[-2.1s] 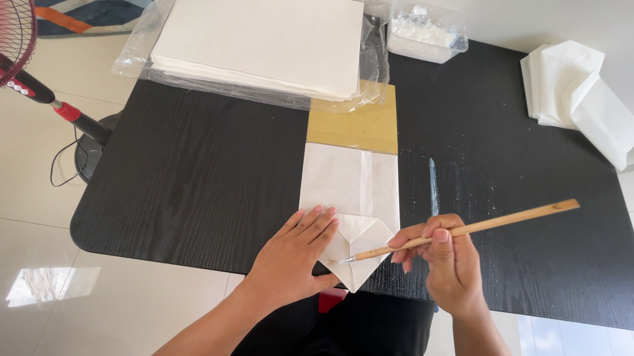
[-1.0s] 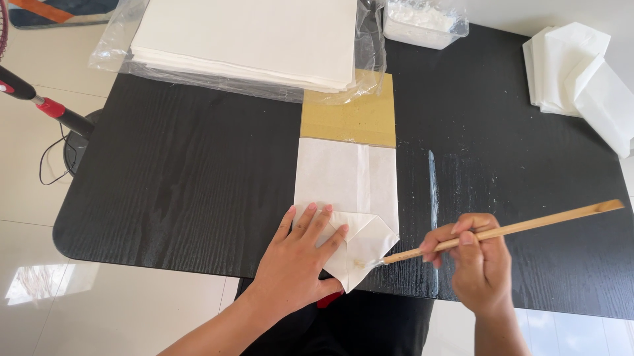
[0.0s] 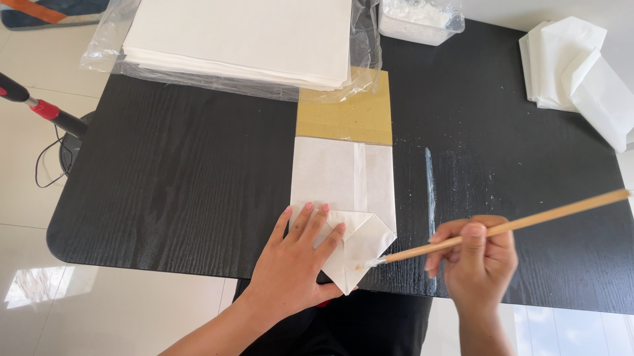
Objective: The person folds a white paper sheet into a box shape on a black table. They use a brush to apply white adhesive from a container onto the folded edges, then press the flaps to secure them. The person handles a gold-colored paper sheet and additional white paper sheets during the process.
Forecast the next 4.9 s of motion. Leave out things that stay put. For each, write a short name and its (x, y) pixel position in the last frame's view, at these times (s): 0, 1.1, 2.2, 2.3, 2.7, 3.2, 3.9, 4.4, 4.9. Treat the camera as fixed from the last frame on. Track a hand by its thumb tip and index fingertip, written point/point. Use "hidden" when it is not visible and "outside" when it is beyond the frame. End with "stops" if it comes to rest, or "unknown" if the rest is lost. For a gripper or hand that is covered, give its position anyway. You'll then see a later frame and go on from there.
wooden glue brush: (493, 229) (462, 226) (496, 234) (480, 236) (497, 242) (493, 253) (468, 256) (480, 261) (485, 277)
left hand: (343, 288)/(341, 226) (338, 281)/(324, 210) (343, 283)/(328, 212) (345, 288)/(330, 213) (353, 296)/(329, 215) (338, 293)/(328, 224) stops
right hand: (474, 225)/(463, 235) (440, 223)/(431, 231) (479, 227)/(466, 236) (461, 232)/(450, 239) (479, 236)/(466, 245) (471, 247)/(458, 257) (453, 250)/(440, 259) (464, 255)/(450, 262) (463, 270)/(451, 277)

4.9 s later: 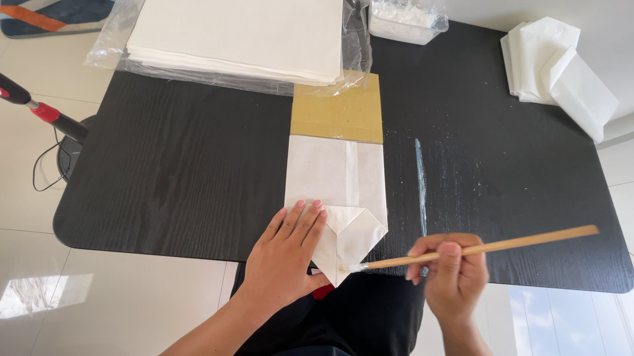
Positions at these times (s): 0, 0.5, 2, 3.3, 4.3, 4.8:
wooden glue brush: (471, 249) (473, 256) (525, 249) (456, 10) (433, 32) (433, 32)
white folded paper bag: (336, 204) (336, 204) (336, 204) (335, 196) (334, 205) (333, 229)
gold cardboard template: (337, 110) (337, 110) (337, 110) (337, 110) (337, 110) (346, 132)
left hand: (339, 274)/(324, 212) (340, 273)/(324, 212) (342, 273)/(323, 212) (348, 245)/(339, 236) (349, 264)/(352, 246) (341, 291)/(348, 271)
right hand: (451, 244)/(440, 252) (448, 249)/(436, 258) (517, 242)/(500, 247) (444, 6)/(439, 2) (374, 106)/(390, 85) (363, 105)/(385, 99)

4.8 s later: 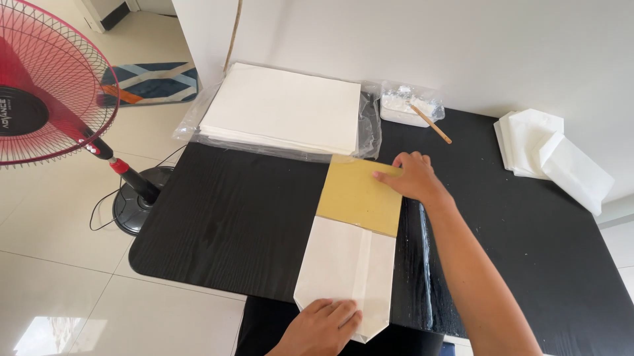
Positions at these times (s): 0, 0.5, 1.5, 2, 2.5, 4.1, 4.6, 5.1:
white folded paper bag: (347, 277) (347, 281) (336, 332) (327, 266) (323, 251) (383, 248) (408, 242) (438, 235)
gold cardboard template: (361, 195) (360, 218) (359, 263) (415, 248) (403, 247) (388, 182) stops
white folded paper bag: (577, 173) (577, 173) (577, 173) (577, 173) (577, 173) (579, 159) (575, 159) (564, 133)
left hand: (351, 335)/(358, 317) (359, 351)/(341, 290) (333, 291)/(330, 246) (323, 279)/(324, 280) (321, 263)/(318, 277) (340, 249)/(346, 244) unknown
right hand: (375, 175)/(394, 171) (402, 237)/(400, 242) (368, 206)/(395, 218) (493, 230)/(499, 259) (475, 230)/(475, 253) (574, 188)/(568, 197) (558, 179)/(553, 179) (540, 133)/(538, 132)

